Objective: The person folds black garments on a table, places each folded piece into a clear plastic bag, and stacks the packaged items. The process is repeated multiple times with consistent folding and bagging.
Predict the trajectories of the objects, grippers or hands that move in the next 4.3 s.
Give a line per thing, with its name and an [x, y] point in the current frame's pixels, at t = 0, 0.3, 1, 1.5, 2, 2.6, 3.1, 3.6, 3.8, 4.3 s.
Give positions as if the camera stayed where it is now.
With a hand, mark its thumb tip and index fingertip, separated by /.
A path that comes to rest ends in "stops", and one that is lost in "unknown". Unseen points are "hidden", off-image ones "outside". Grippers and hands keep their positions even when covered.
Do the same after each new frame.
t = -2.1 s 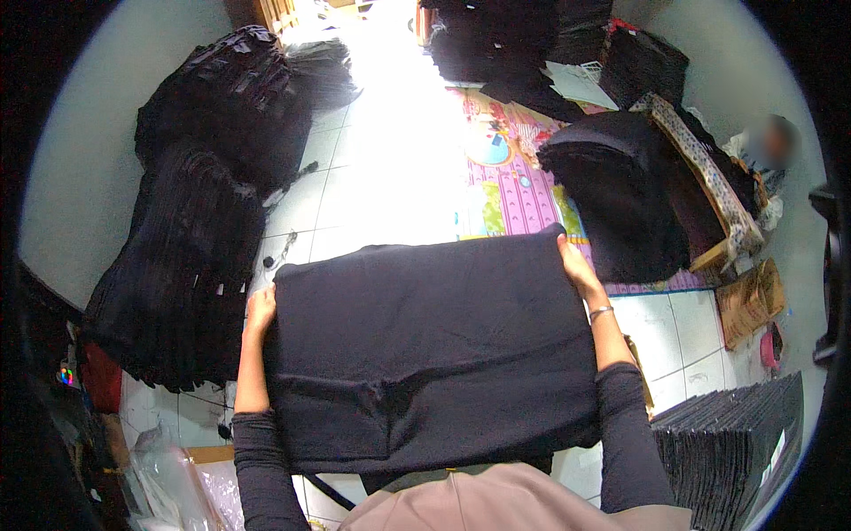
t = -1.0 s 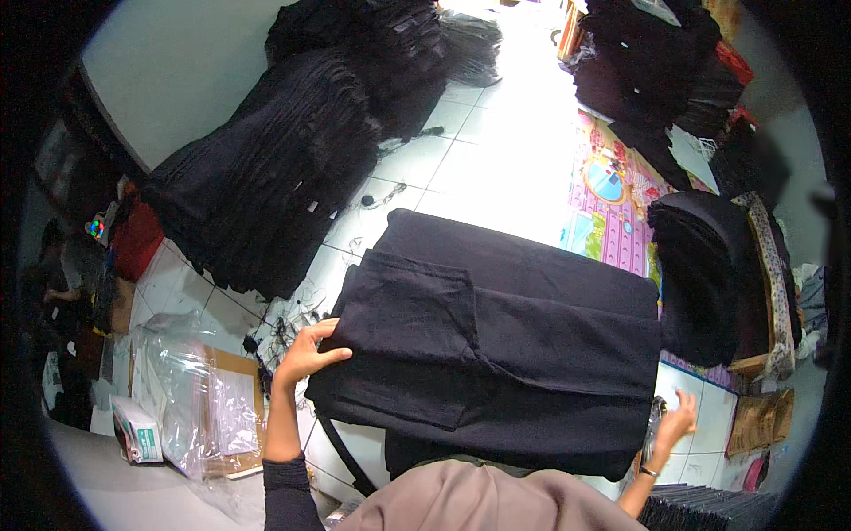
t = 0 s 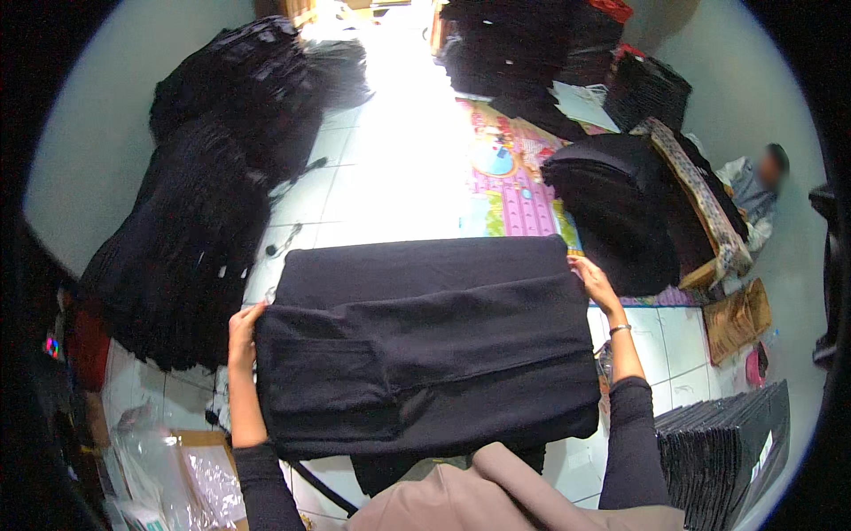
left hand: [262, 302]/[269, 309] [222, 304]/[227, 314] [281, 378]/[302, 342] [314, 359]/[307, 333] [480, 310]/[493, 278] [494, 338]/[506, 302] [505, 345]/[530, 319] [547, 272]/[540, 276] [555, 268]/[541, 260] [546, 265]/[545, 249]
right hand: [574, 262]/[570, 259] [584, 273]/[587, 279] [579, 327]/[566, 304] [522, 406]/[486, 331] [527, 405]/[438, 386] [535, 360]/[521, 325] [558, 272]/[563, 254] [567, 333]/[576, 310] [561, 345]/[563, 324] [570, 367]/[585, 356]

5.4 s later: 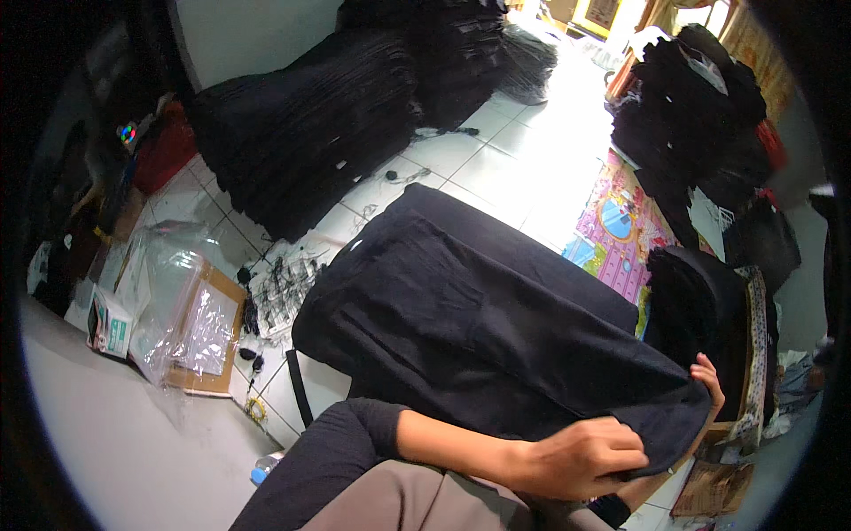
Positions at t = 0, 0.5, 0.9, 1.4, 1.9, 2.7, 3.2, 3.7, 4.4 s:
black T-shirt: [492, 348] [428, 325] [427, 324] [493, 223] [492, 315] [497, 327] [494, 332] [492, 324] [492, 324]
left hand: [619, 478]/[631, 462] [354, 325]/[350, 331] [332, 310]/[317, 314] [373, 208]/[362, 182] [421, 253]/[439, 240] [421, 327]/[417, 313] [482, 270]/[468, 234] unknown
right hand: [683, 378]/[690, 371] [452, 213]/[463, 219] [408, 207]/[427, 213] [659, 148]/[639, 163] [471, 393]/[479, 370] [544, 429]/[551, 412] [570, 293]/[579, 291] [511, 307]/[534, 286] [534, 373]/[568, 353]

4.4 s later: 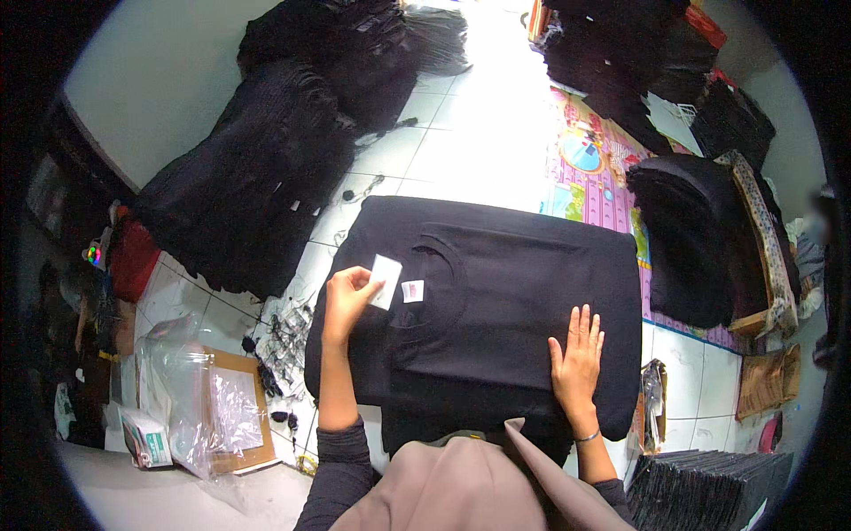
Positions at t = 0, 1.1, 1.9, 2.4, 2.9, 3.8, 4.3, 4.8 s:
black T-shirt: [485, 305] [495, 305] [484, 305] [457, 310] [497, 303] [584, 356] [583, 364] [545, 341]
clear plastic bag: hidden hidden hidden hidden [195, 388] [417, 270] [415, 267] [411, 293]
left hand: [382, 281]/[376, 283] [396, 342]/[428, 331] [433, 254]/[415, 276] [344, 257]/[343, 251] [208, 355]/[199, 345] [460, 329]/[462, 295] [456, 306]/[456, 281] [456, 309]/[467, 307]
right hand: [552, 338]/[578, 307] [508, 380]/[525, 335] [563, 273]/[564, 265] [449, 268]/[431, 251] [443, 270]/[425, 246] [594, 311]/[597, 282] [590, 324]/[595, 291] [533, 314]/[532, 279]

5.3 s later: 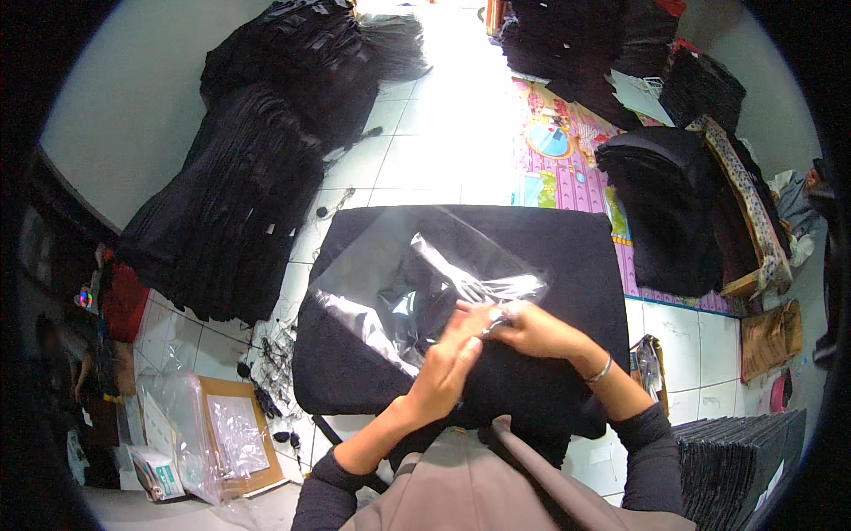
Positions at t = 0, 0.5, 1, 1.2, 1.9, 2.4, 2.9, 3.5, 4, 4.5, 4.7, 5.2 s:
black T-shirt: [485, 335] [515, 348] [525, 341] [503, 311] [471, 288] [469, 290] [461, 289] [456, 289] [462, 292] [451, 293] [480, 255] [497, 300]
clear plastic bag: [419, 285] [430, 291] [415, 287] [410, 290] [458, 285] [461, 287] [456, 289] [456, 289] [462, 292] [451, 293] [480, 255] [497, 300]
left hand: [474, 342]/[490, 313] [386, 315]/[398, 322] [462, 368]/[472, 383] [454, 376]/[458, 393] [484, 398]/[458, 376] [473, 391]/[481, 382] [458, 372]/[441, 361] [375, 299]/[377, 289] [373, 255]/[356, 231] [351, 313]/[334, 292] [349, 311]/[334, 293] [360, 324]/[355, 311]
right hand: [483, 337]/[465, 314] [576, 384]/[589, 357] [604, 356]/[605, 353] [590, 312]/[594, 311] [534, 349]/[546, 340] [471, 395]/[452, 366] [391, 274]/[371, 251] [370, 273]/[362, 246] [469, 441]/[450, 418] [511, 249]/[525, 249] [501, 184]/[518, 188] [485, 342]/[501, 331]

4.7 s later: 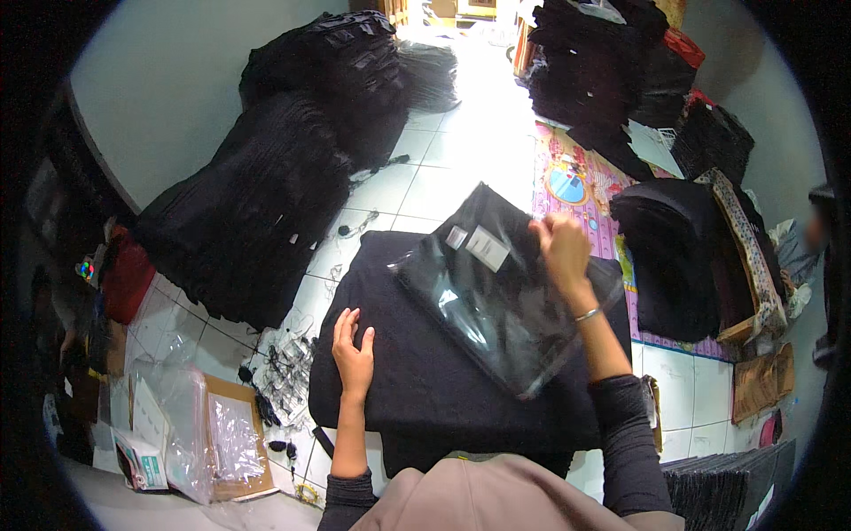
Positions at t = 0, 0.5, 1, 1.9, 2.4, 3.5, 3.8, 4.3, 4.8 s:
black T-shirt: [503, 289] [517, 332] [506, 345] [474, 344] [490, 313] [489, 343] [489, 343] [494, 330] [494, 313]
clear plastic bag: [503, 289] [517, 332] [506, 345] [474, 344] [490, 308] [489, 343] [489, 343] [494, 330] [491, 318]
left hand: [370, 329]/[357, 310] [383, 343]/[380, 329] [489, 442]/[501, 432] [378, 402]/[385, 396] [362, 296]/[374, 294] [492, 275]/[482, 247] [486, 284]/[472, 256] [431, 336]/[415, 341] [463, 335]/[445, 304]
right hand: [530, 225]/[544, 231] [504, 370]/[519, 361] [502, 315]/[508, 283] [551, 395]/[550, 368] [604, 321]/[604, 307] [492, 298]/[495, 269] [492, 299]/[500, 269] [555, 337]/[573, 311] [510, 351]/[524, 321]

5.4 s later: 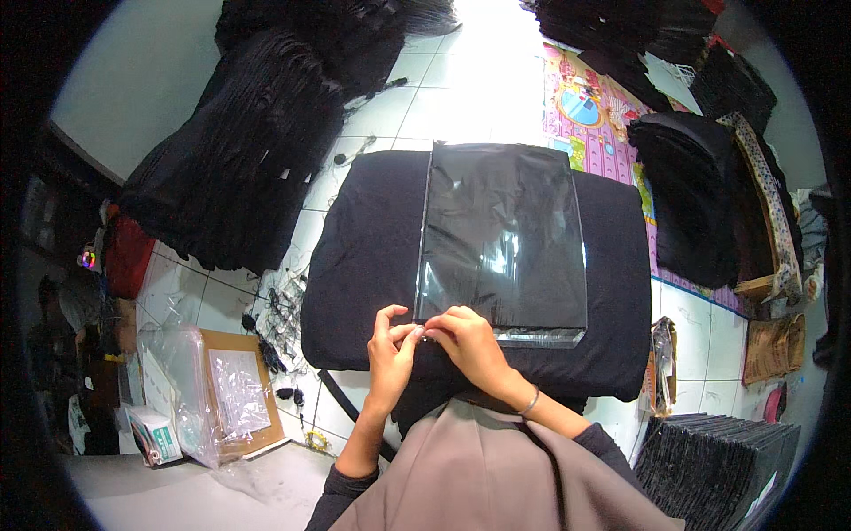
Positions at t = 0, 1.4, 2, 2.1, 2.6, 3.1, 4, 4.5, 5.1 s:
left hand: [420, 328]/[406, 311] [422, 345]/[422, 316] [425, 333]/[418, 324] [425, 333]/[418, 324] [428, 332]/[418, 323] [425, 332]/[417, 331] [422, 323]/[416, 322] [420, 311]/[414, 308] [383, 314]/[357, 284]
right hand: [429, 336]/[432, 328] [463, 355]/[468, 348] [622, 348]/[618, 340] [584, 347]/[580, 340] [580, 345]/[576, 337] [570, 362]/[561, 339] [517, 340]/[522, 327] [574, 329]/[581, 333] [587, 292]/[591, 275]

